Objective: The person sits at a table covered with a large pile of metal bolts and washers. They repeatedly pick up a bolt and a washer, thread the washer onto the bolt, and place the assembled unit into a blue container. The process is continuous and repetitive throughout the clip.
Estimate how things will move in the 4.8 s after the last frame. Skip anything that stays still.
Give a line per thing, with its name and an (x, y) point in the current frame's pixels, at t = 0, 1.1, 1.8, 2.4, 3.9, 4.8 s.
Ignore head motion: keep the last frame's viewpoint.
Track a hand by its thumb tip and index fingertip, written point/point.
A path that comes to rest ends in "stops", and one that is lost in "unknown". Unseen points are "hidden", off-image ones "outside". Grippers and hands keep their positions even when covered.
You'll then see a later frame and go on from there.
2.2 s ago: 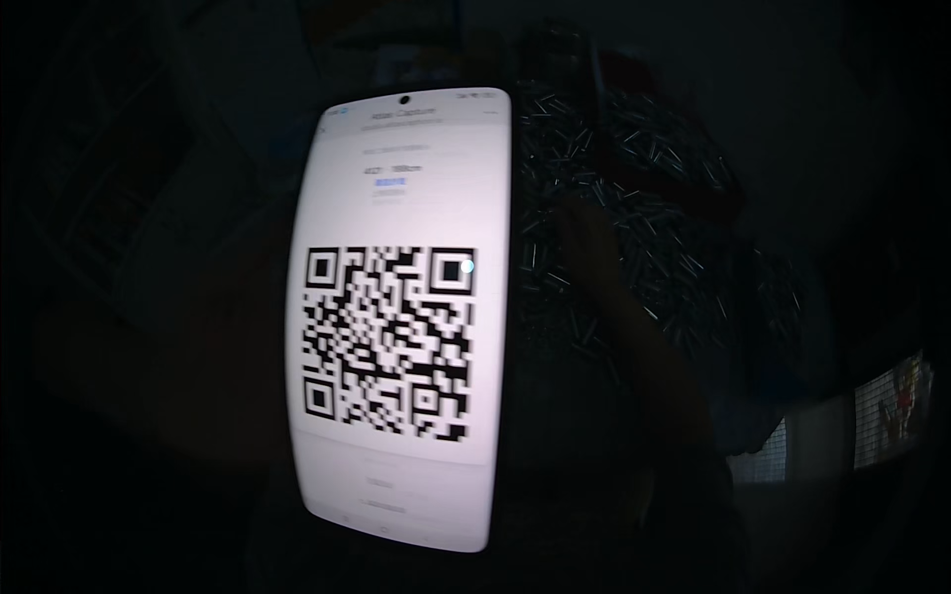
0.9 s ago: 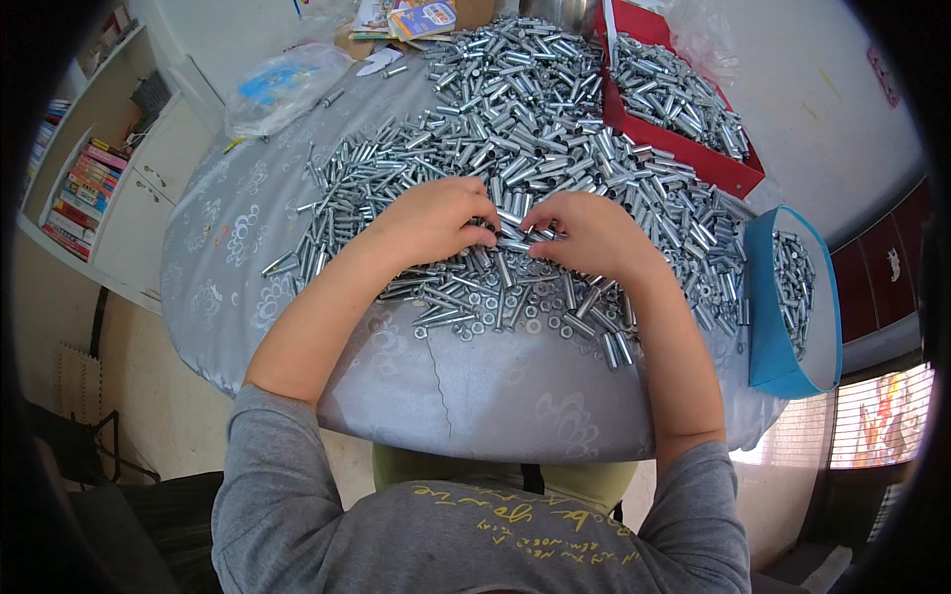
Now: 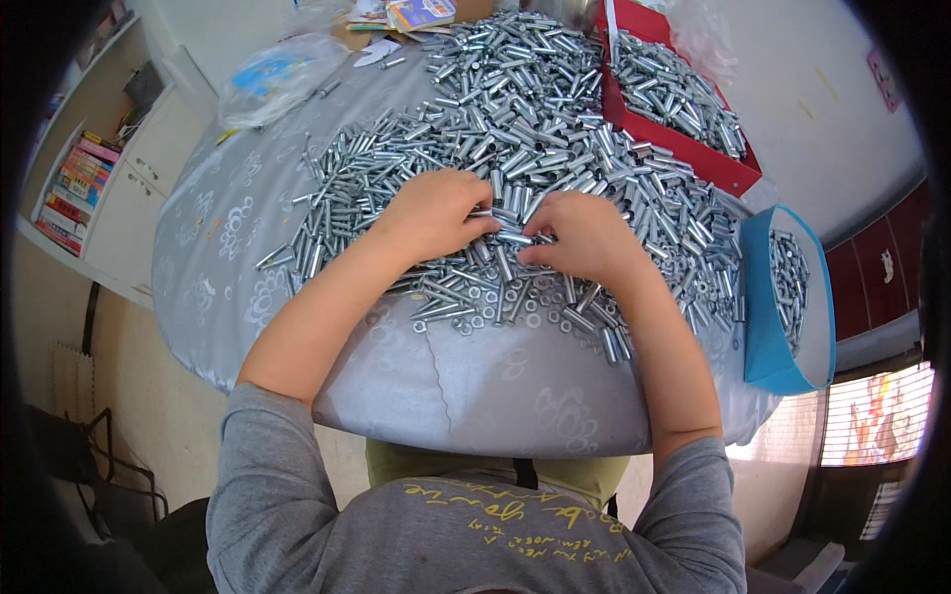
silver expansion bolt: (510, 236) (508, 183) (518, 191) (521, 199) (523, 205) (518, 193)
left hand: (495, 225)/(478, 210) (514, 190)/(516, 197) (519, 202)/(502, 202) stops
right hand: (530, 254)/(533, 236) (524, 194)/(515, 188) (533, 178)/(534, 211) (541, 186)/(534, 210) (541, 191)/(533, 209) (536, 188)/(532, 187)

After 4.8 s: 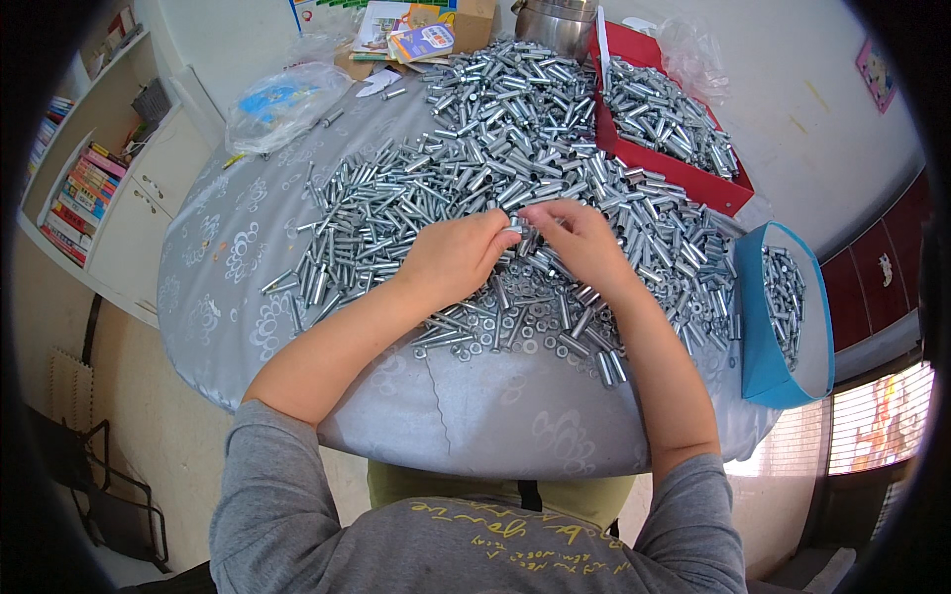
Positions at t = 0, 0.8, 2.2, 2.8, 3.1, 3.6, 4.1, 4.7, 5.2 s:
left hand: (514, 237)/(497, 236) (510, 234)/(491, 233) (491, 223)/(450, 215) (486, 206)/(453, 208) (488, 207)/(456, 212) (492, 217)/(463, 220) (496, 223)/(468, 225) (483, 288)/(500, 278) (484, 289)/(503, 276)
right hand: (532, 218)/(528, 216) (543, 231)/(550, 213) (566, 230)/(569, 217) (617, 254)/(622, 238) (613, 253)/(609, 224) (600, 247)/(599, 221) (598, 205)/(606, 204) (579, 216)/(579, 210) (582, 221)/(578, 201)

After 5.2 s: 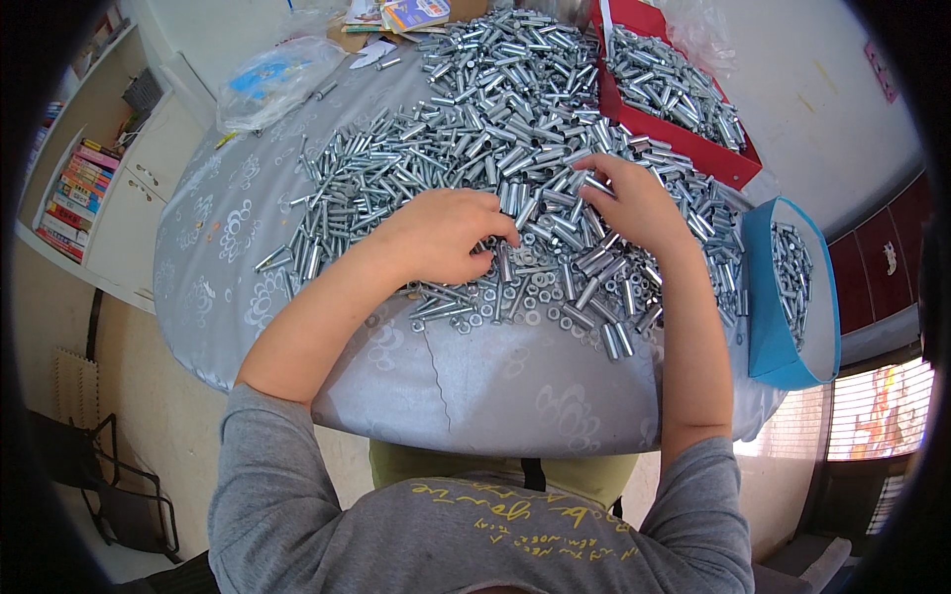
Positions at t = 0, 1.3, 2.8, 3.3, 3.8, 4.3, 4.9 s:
silver expansion bolt: hidden hidden hidden (805, 263) (600, 171) (572, 168) (572, 177)
left hand: (484, 259)/(504, 245) (493, 226)/(487, 208) (630, 304)/(635, 281) (625, 292)/(631, 272) (613, 194)/(601, 161) (598, 198)/(545, 186) (591, 207)/(544, 183)
right hand: (586, 189)/(581, 169) (625, 187)/(626, 164) (769, 293)/(778, 282) (801, 258)/(802, 269) (604, 180)/(594, 182) (589, 167)/(590, 197) (588, 160)/(585, 189)

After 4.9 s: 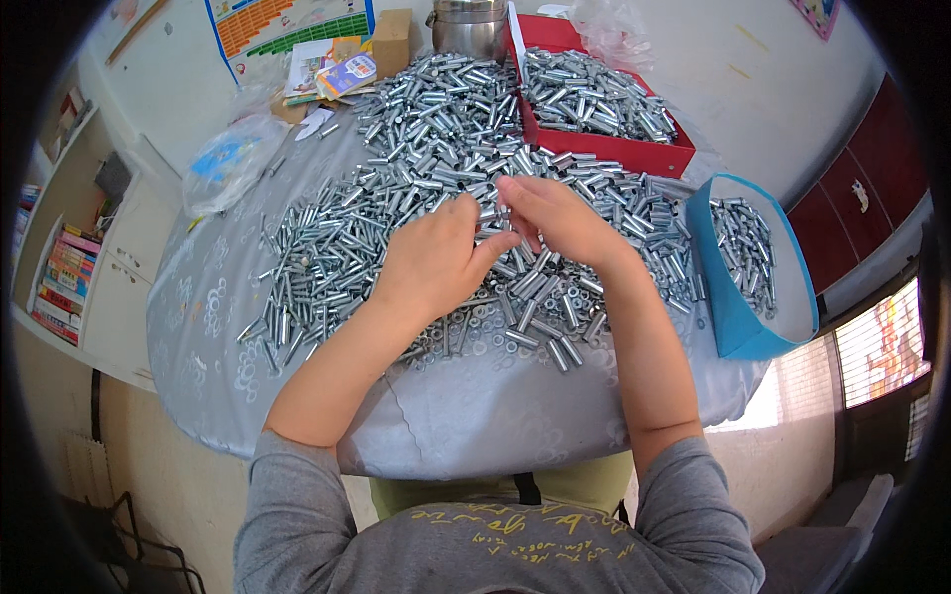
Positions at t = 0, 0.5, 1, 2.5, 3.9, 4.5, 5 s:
silver expansion bolt: (487, 214) (481, 217) (480, 217) (477, 223) (466, 214) (486, 230) (471, 215)
silver metal sleeve: hidden hidden hidden hidden hidden (495, 228) (507, 210)
left hand: (508, 237)/(465, 224) (507, 237)/(459, 225) (505, 240)/(459, 223) (504, 244)/(460, 222) (496, 242)/(448, 201) (513, 267)/(459, 233) (504, 255)/(444, 228)
right hand: (497, 195)/(505, 221) (493, 197)/(494, 191) (492, 189)/(483, 196) (486, 216)/(483, 227) (524, 209)/(523, 202) (502, 229)/(501, 226) (524, 219)/(523, 210)

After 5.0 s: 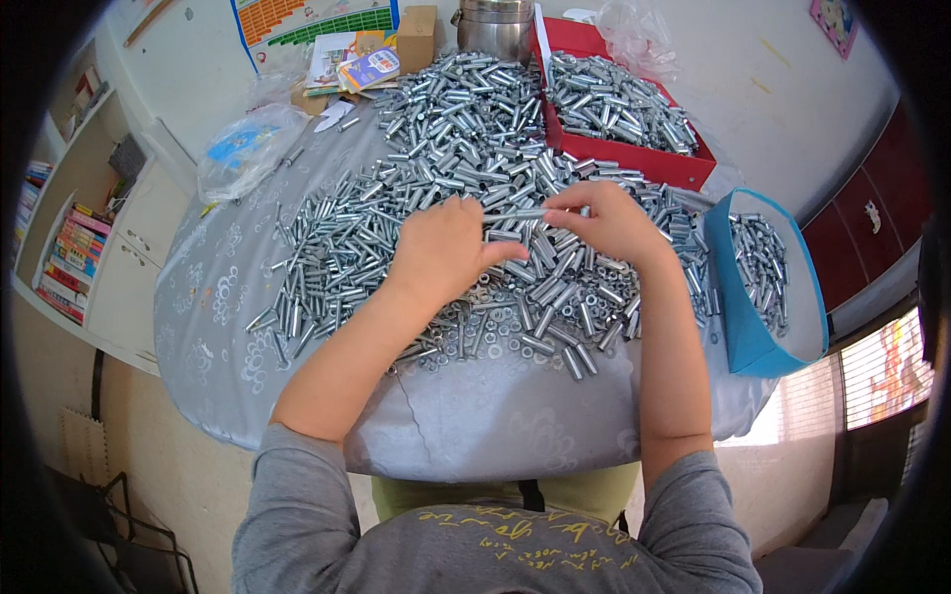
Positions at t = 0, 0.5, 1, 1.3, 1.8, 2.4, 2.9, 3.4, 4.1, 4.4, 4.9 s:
silver metal sleeve: (529, 214) (557, 174) hidden hidden hidden hidden hidden hidden hidden hidden hidden
silver expansion bolt: hidden hidden hidden hidden (735, 269) (769, 268) (569, 218) (516, 218) (520, 236) (520, 234) (520, 243)
left hand: (525, 259)/(465, 229) (501, 236)/(458, 211) (529, 255)/(493, 235) (532, 256)/(499, 246) (535, 261)/(502, 253) (532, 261)/(507, 254) (544, 242)/(524, 192) (547, 256)/(487, 233) (545, 281)/(489, 246) (544, 281)/(489, 246) (547, 292)/(494, 253)
right hand: (546, 224)/(545, 215) (577, 196)/(582, 179) (744, 277)/(756, 255) (729, 280)/(741, 273) (730, 278)/(740, 274) (765, 266)/(772, 269) (594, 195)/(575, 185) (541, 202)/(543, 217) (542, 230)/(549, 247) (538, 225)/(546, 251) (529, 236)/(549, 259)

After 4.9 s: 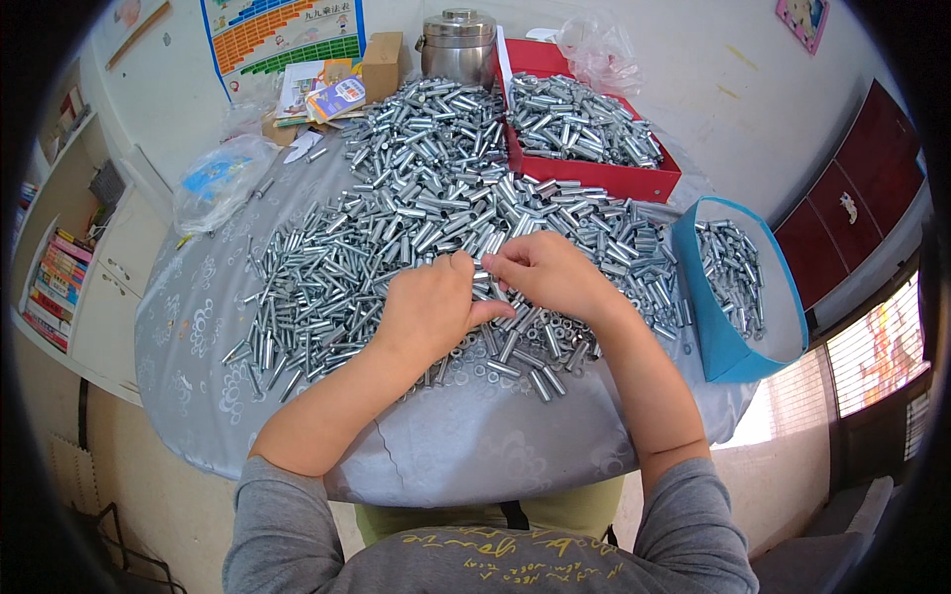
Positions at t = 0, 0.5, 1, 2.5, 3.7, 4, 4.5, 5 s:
right hand: (488, 262)/(510, 283) (492, 278)/(497, 274) (493, 250)/(493, 255) (491, 250)/(488, 253) (487, 259)/(476, 262) (496, 238)/(484, 255) (474, 257)/(477, 279) (476, 269)/(479, 265)

